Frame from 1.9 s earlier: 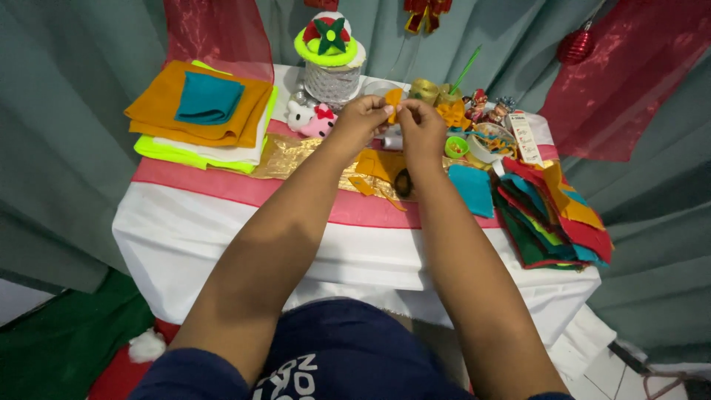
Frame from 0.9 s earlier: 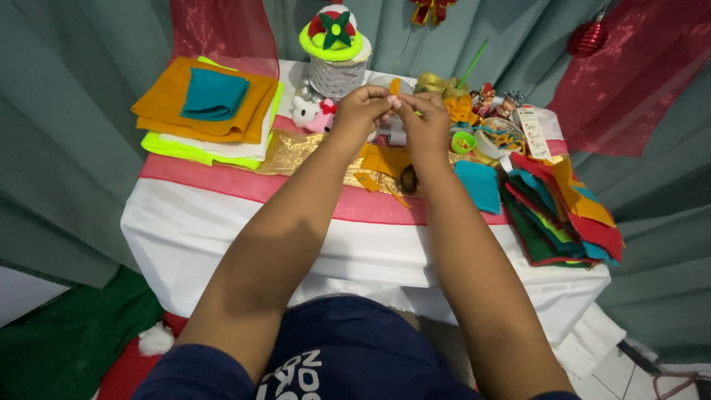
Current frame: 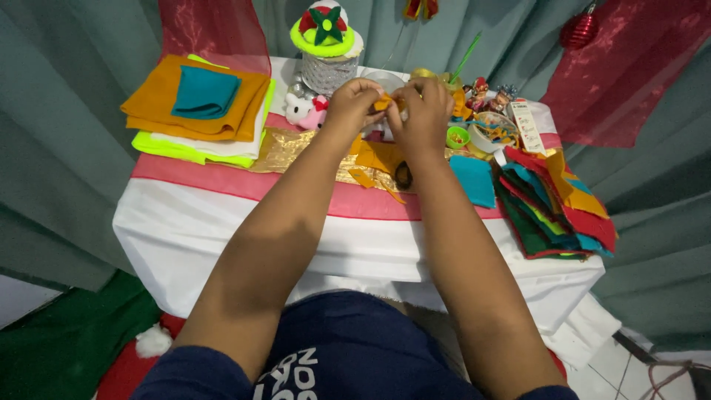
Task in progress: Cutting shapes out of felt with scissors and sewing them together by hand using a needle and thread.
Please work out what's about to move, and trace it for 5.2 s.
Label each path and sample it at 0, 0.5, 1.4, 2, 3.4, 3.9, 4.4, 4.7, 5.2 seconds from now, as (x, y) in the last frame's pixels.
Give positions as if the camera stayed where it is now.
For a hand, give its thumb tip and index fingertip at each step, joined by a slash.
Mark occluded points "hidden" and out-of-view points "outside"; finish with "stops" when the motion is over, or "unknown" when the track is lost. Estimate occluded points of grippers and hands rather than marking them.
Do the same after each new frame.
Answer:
small orange felt bow: (384, 103) (391, 93) (385, 103) (384, 105) (386, 105) (381, 107) (385, 108) (373, 85) (356, 81)
left hand: (382, 91)/(381, 85) (380, 109)/(394, 75) (377, 103)/(380, 98) (378, 108)/(382, 101) (384, 114)/(389, 97) (381, 110)/(382, 105) (383, 110)/(380, 106) (365, 87)/(369, 84) (352, 84)/(351, 87)
right hand: (393, 100)/(396, 99) (401, 102)/(402, 93) (387, 110)/(392, 80) (391, 112)/(392, 97) (395, 108)/(400, 103) (392, 110)/(395, 104) (394, 119)/(399, 88) (421, 106)/(421, 92) (388, 136)/(378, 135)

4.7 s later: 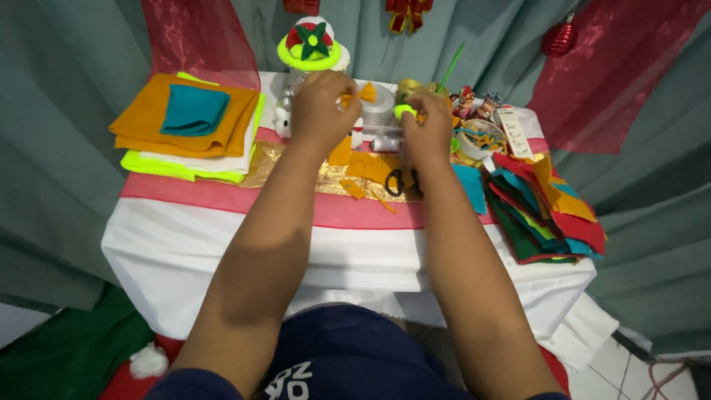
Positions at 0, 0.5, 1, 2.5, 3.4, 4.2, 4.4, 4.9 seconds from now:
small orange felt bow: (359, 96) (341, 92) (349, 93) (376, 116) (374, 113) (370, 99) (371, 99) (386, 116)
left hand: (351, 98)/(355, 95) (338, 96)/(337, 98) (340, 97)/(344, 103) (372, 116)/(370, 117) (368, 116)/(368, 115) (359, 105)/(362, 106) (360, 104)/(363, 100) (373, 117)/(377, 116)
right hand: (408, 115)/(407, 101) (377, 144)/(367, 145) (386, 118)/(384, 119) (389, 113)/(385, 111) (385, 116)/(384, 106) (375, 124)/(368, 121) (374, 121)/(370, 121) (383, 123)/(379, 119)

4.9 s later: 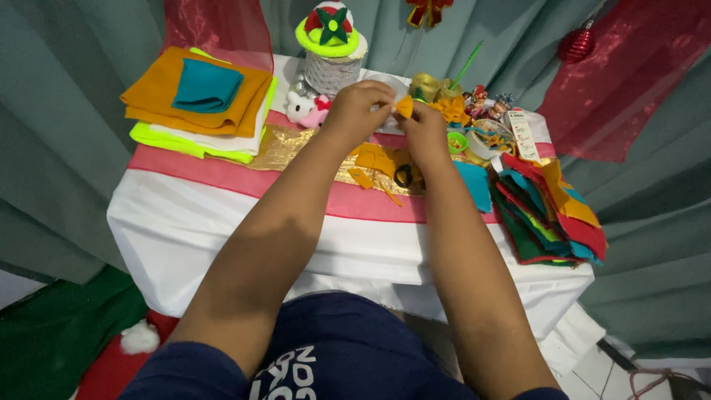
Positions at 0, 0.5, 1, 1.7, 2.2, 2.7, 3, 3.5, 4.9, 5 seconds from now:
small orange felt bow: (402, 107) (403, 134) (395, 123) (387, 100) (400, 101) (402, 135) (387, 105) (407, 113) (398, 95) (399, 97)
left hand: (389, 106)/(394, 106) (390, 133)/(395, 135) (382, 123)/(383, 128) (377, 102)/(378, 101) (383, 102)/(390, 102) (389, 132)/(389, 133) (378, 106)/(376, 103) (391, 115)/(397, 113) (386, 103)/(392, 98) (387, 104)/(394, 98)

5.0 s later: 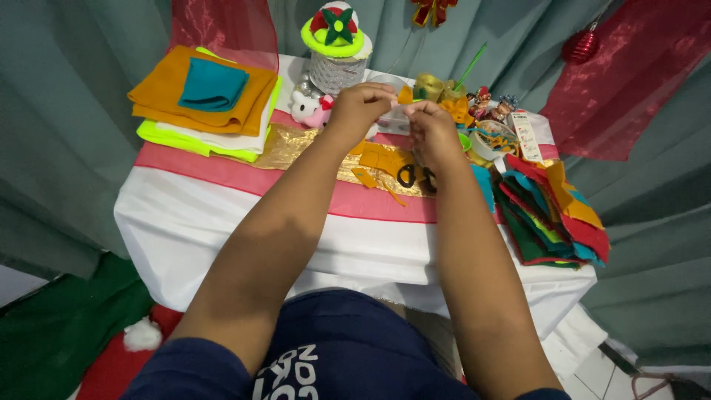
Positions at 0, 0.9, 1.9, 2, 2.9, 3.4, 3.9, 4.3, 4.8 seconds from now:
small orange felt bow: (403, 97) (402, 117) (397, 123) (400, 118) (401, 123) (397, 125) (401, 123) (406, 115) (398, 124)
left hand: (391, 103)/(398, 98) (393, 113)/(399, 111) (394, 106)/(397, 106) (394, 103)/(397, 100) (399, 111)/(399, 110) (388, 111)/(393, 94) (389, 102)/(393, 92) (407, 106)/(396, 97) (396, 108)/(386, 86)

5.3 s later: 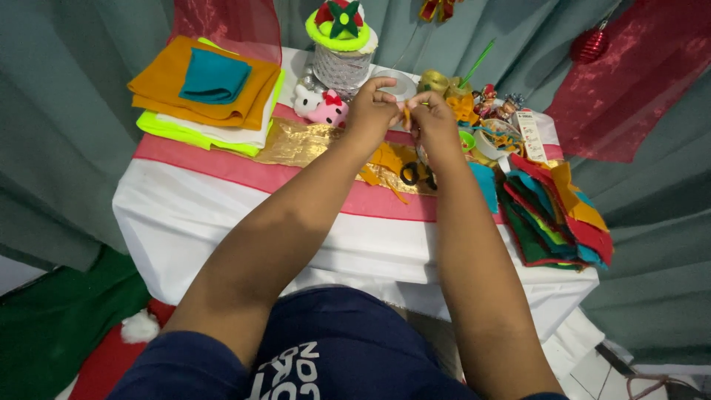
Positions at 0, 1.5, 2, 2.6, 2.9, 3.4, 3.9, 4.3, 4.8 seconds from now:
small orange felt bow: (407, 116) (417, 104) (418, 99) (409, 104) (407, 108) (404, 107) (402, 111) (403, 108) (402, 115)
left hand: (399, 107)/(394, 84) (385, 91)/(388, 83) (413, 99)/(409, 105) (406, 99)/(404, 99) (404, 97)/(404, 97) (407, 100)/(405, 100) (403, 95)/(404, 97) (406, 95)/(403, 96) (406, 101)/(403, 102)
right hand: (411, 103)/(409, 102) (424, 99)/(424, 103) (423, 95)/(421, 93) (418, 98)/(415, 96) (412, 99)/(408, 98) (407, 101)/(406, 99) (408, 100)/(404, 97) (415, 96)/(412, 96) (415, 100)/(413, 98)

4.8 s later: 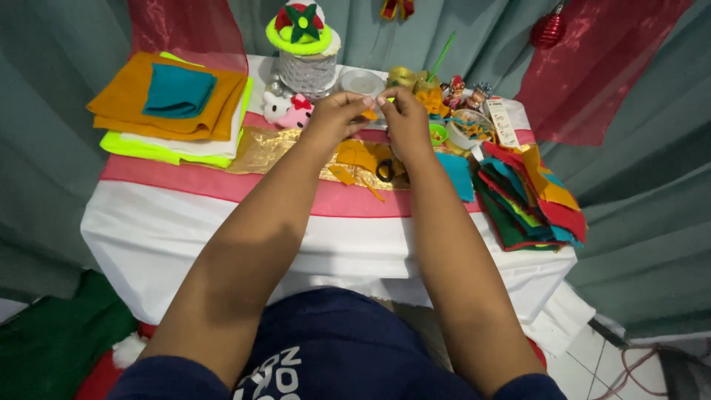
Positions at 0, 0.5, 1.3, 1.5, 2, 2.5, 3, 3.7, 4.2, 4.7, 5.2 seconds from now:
small orange felt bow: (370, 113) (369, 125) (370, 126) (369, 126) (369, 128) (372, 126) (366, 119) (368, 132) (372, 134) (361, 115) (361, 114)
left hand: (372, 98)/(370, 100) (376, 111)/(376, 110) (373, 114)/(374, 111) (371, 115)/(375, 114) (368, 117)/(372, 116) (374, 116)/(377, 112) (371, 106)/(372, 98) (375, 116)/(381, 110) (382, 117)/(385, 114) (363, 97)/(365, 95) (364, 97)/(367, 95)
right hand: (382, 97)/(380, 95) (394, 94)/(389, 96) (380, 105)/(373, 102) (382, 105)/(373, 104) (380, 108)/(375, 108) (377, 102)/(378, 100) (395, 90)/(396, 83) (406, 88)/(411, 80) (390, 95)/(392, 78) (382, 100)/(379, 93) (372, 103)/(371, 98)

